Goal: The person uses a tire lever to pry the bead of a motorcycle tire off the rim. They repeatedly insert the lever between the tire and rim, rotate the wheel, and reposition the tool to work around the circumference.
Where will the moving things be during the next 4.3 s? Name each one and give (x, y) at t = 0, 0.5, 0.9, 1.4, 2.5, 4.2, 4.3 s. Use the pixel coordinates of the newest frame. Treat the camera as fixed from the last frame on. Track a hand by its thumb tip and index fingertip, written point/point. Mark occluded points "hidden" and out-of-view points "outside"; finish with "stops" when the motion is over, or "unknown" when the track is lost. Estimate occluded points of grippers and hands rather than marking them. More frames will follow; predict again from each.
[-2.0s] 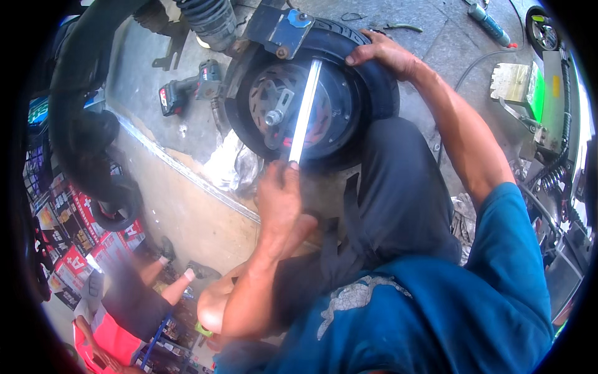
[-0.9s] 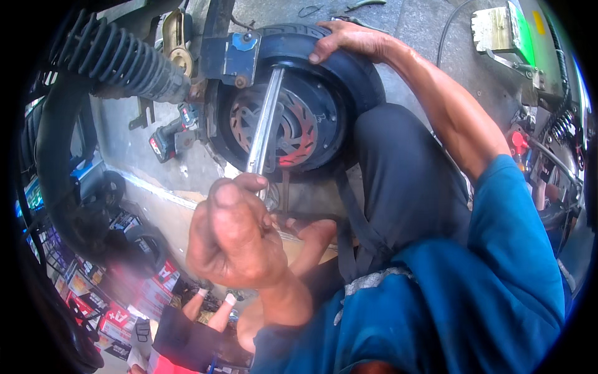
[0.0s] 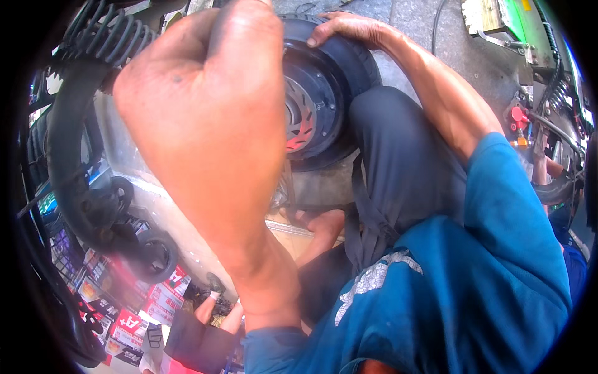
black motorcycle wheel with tire and brake disc: (308, 98) (326, 109) (293, 93) (283, 98) (288, 97) (288, 90) (289, 89)
long chrome tire lever: (259, 71) (255, 69) (253, 67) (242, 121) (260, 114) (255, 119) (255, 118)
left hand: outside/(245, 11) outside (225, 80)/(215, 82) (215, 170)/(215, 176) (264, 146)/(254, 143) (258, 168)/(247, 148) (257, 169)/(247, 149)
right hand: (312, 39)/(320, 16) (305, 49)/(305, 23) (313, 43)/(311, 18) (312, 38)/(301, 28) (314, 37)/(319, 16) (317, 38)/(308, 22) (317, 38)/(308, 20)

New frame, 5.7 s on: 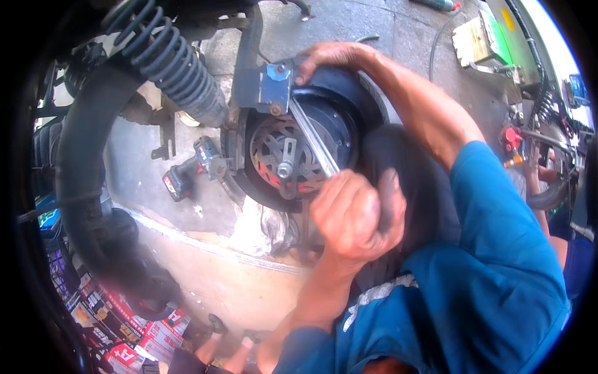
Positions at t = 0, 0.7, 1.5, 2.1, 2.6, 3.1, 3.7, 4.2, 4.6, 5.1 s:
black motorcycle wheel with tire and brake disc: (304, 138) (329, 130) (302, 144) (303, 135) (304, 136) (350, 145) (342, 146) (346, 142) (348, 140) (349, 138)
long chrome tire lever: (316, 142) (366, 53) (334, 197) (307, 190) (244, 210) (276, 208) (265, 238) (341, 173) (342, 161) (340, 160)
short flat steel tire lever: (306, 223) (306, 223) (306, 223) (306, 223) (302, 214) (341, 216) (334, 225) hidden hidden hidden
left hand: (377, 173)/(367, 197) outside/(298, 33) (315, 238)/(308, 229) (301, 215)/(298, 218) (266, 200)/(276, 193) (300, 200)/(312, 197) (305, 230)/(298, 232) (341, 227)/(326, 219) (343, 212)/(328, 200) (332, 201)/(324, 189)
right hand: (305, 80)/(297, 70) (304, 85)/(294, 72) (301, 76)/(293, 76) (305, 71)/(293, 65) (304, 69)/(298, 66) (364, 85)/(355, 68) (340, 82)/(336, 82) (341, 83)/(336, 81) (340, 82)/(337, 82) (343, 83)/(338, 76)

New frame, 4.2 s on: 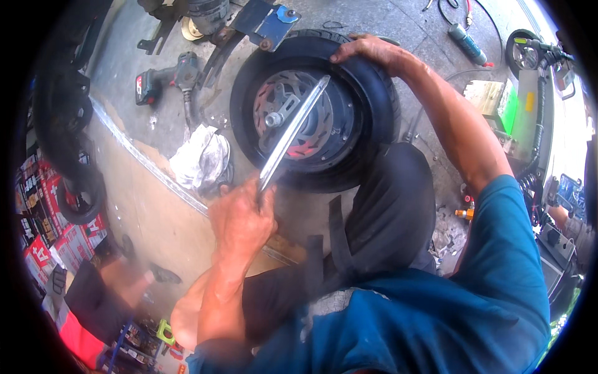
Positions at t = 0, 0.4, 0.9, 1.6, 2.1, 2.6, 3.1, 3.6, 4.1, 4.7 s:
black motorcycle wheel with tire and brake disc: (313, 112) (316, 110) (317, 109) (325, 104) (325, 105) (310, 112) (307, 109) (308, 107) (308, 109) (312, 106)
long chrome tire lever: (292, 134) (300, 124) (298, 120) (364, 55) (381, 25) (308, 52) (255, 116) (268, 114) (268, 120) (286, 115)
left hand: (269, 186)/(258, 171) (278, 172)/(269, 154) (272, 154)/(270, 141) (347, 38)/(342, 82) outside (270, 51)/(245, 45) (230, 153)/(220, 155) (248, 147)/(239, 146) (241, 164)/(238, 151) (273, 162)/(265, 145)
right hand: (337, 56)/(334, 55) (337, 55)/(334, 55) (338, 56)/(339, 52) (342, 54)/(339, 52) (336, 53)/(328, 53) (338, 59)/(336, 47) (336, 59)/(338, 39) stops

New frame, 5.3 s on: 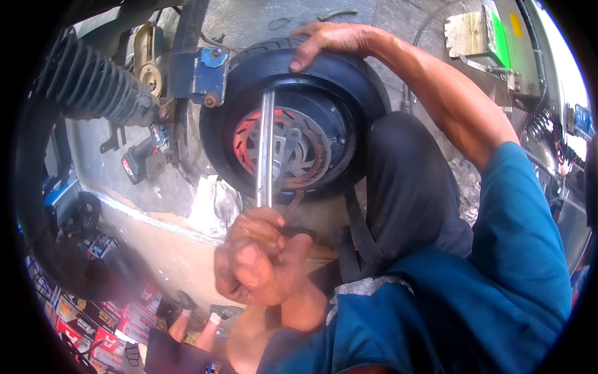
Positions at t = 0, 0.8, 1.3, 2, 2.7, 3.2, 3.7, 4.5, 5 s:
black motorcycle wheel with tire and brake disc: (294, 122) (296, 136) (297, 133) (293, 134) (281, 139) (284, 147) (283, 143) (278, 133) (276, 144)
long chrome tire lever: (265, 154) (241, 168) (249, 160) (226, 61) (247, 52) (247, 62) (214, 49) (158, 32) (151, 53)
short flat steel tire lever: (292, 206) (292, 206) (292, 206) (292, 206) (293, 202) (277, 203) (246, 207) (232, 196) (241, 191)
left hand: (286, 226)/(254, 241) (152, 94)/(178, 107) outside/(206, 29) unknown
right hand: (296, 68)/(289, 43) (279, 66)/(278, 62) (275, 64)/(278, 61) (283, 70)/(276, 34) (250, 75)/(254, 53) (246, 75)/(250, 53) (245, 74)/(254, 56) (234, 80)/(244, 64) (229, 82)/(239, 59)

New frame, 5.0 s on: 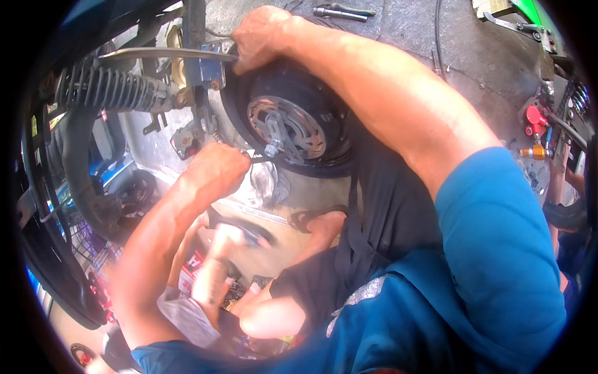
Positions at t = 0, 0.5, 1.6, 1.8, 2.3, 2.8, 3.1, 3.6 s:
black motorcycle wheel with tire and brake disc: (294, 117) (291, 115) (292, 113) (293, 113) (297, 111) (301, 100) (300, 101) (303, 115)
long chrome tire lever: (170, 53) (172, 47) (246, 38) (249, 35) (255, 25) (255, 9) outside outside
short flat steel tire lever: (259, 160) hidden (302, 189) (305, 184) (318, 174) (318, 165) (288, 171) (278, 190)
left hand: (231, 166)/(230, 167) (250, 168)/(249, 169) (298, 218)/(286, 213) (304, 213)/(294, 208) (306, 190)/(303, 187) (305, 187)/(303, 187) (297, 181)/(290, 172) (209, 15)/outside
right hand: (241, 65)/(253, 44) (246, 61)/(259, 45) (248, 49)/(264, 32) (249, 48)/(272, 31) (249, 45)/(255, 30) (256, 47)/(268, 29) (250, 44)/(269, 26) (233, 60)/(229, 43)

